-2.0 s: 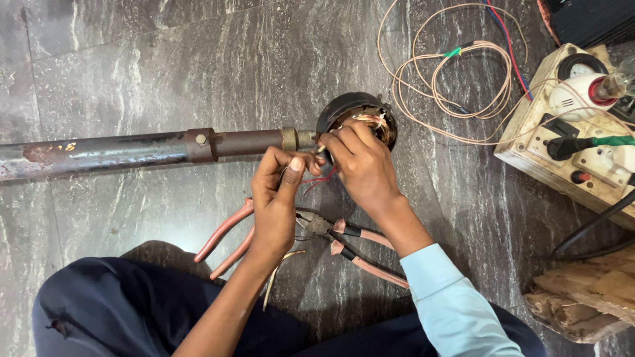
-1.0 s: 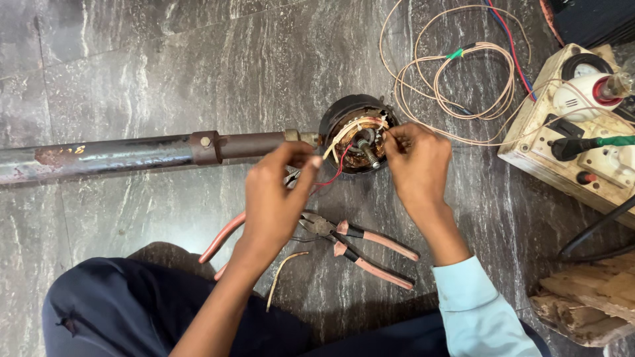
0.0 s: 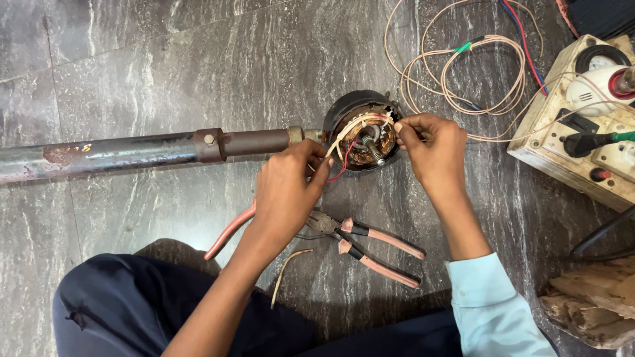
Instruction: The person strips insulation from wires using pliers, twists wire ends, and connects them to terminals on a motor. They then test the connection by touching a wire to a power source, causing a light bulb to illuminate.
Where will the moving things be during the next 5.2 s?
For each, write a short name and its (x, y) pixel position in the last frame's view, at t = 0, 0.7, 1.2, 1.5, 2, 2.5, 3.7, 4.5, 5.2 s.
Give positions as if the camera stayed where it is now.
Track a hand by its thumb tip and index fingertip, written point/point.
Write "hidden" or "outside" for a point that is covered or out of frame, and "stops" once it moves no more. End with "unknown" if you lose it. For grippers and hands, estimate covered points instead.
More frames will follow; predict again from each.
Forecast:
left hand: (328, 161)/(321, 158) (337, 146)/(327, 145) (333, 145)/(326, 146) (337, 144)/(326, 146) (338, 142)/(326, 149) (354, 136)/(359, 116) (354, 121)/(346, 109) (351, 112)/(342, 109) (345, 98)/(340, 103)

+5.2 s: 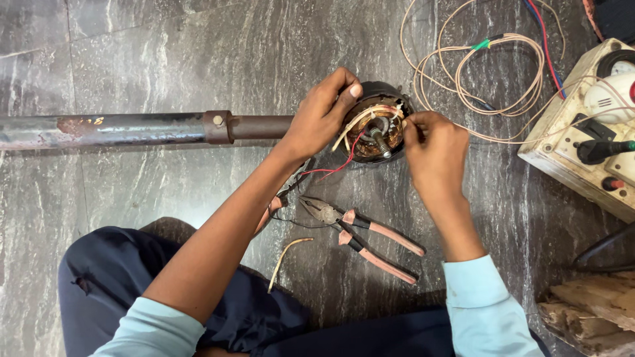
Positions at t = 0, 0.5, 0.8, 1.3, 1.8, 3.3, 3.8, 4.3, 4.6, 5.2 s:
pink pliers with black tape on handles: (350, 228) (350, 228) (350, 228) (350, 228) (350, 228) (350, 228) (350, 228) (350, 228) (337, 220) (418, 201)
left hand: (359, 87)/(353, 92) (361, 85)/(358, 78) (365, 89)/(363, 88) (362, 98)/(370, 91) (360, 105)/(369, 92) (355, 94)/(358, 92) (353, 96)/(360, 89) (359, 106)/(362, 91) (360, 114)/(362, 87) (368, 98)/(354, 91)
right hand: (410, 127)/(412, 121) (409, 124)/(413, 122) (413, 124)/(416, 122) (411, 125)/(415, 121) (413, 125)/(418, 121) (405, 130)/(411, 127) (410, 129)/(410, 126) (361, 208)/(384, 195) (338, 253)/(358, 205) (419, 219)/(419, 195)

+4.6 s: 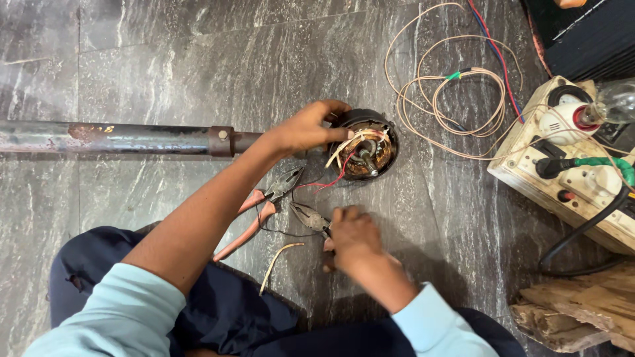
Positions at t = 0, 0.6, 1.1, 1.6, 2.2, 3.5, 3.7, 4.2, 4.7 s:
pink pliers with black tape on handles: (328, 232) (403, 214) (424, 180) (397, 183) (389, 184) (422, 190) stops
left hand: (352, 135)/(352, 112) (358, 121)/(346, 115) (358, 108)/(347, 107) (359, 109)/(344, 111) (359, 112)/(346, 112) (365, 104)/(349, 113) (367, 108)/(345, 122) (369, 110)/(346, 135) (369, 107)/(341, 143)
right hand: (328, 266)/(348, 220) (405, 231)/(403, 210) (408, 193)/(432, 170) (391, 184)/(417, 169) (378, 186)/(399, 167) (407, 134)/(379, 132) (407, 131)/(385, 133) (405, 135)/(379, 143) (406, 133)/(379, 137)

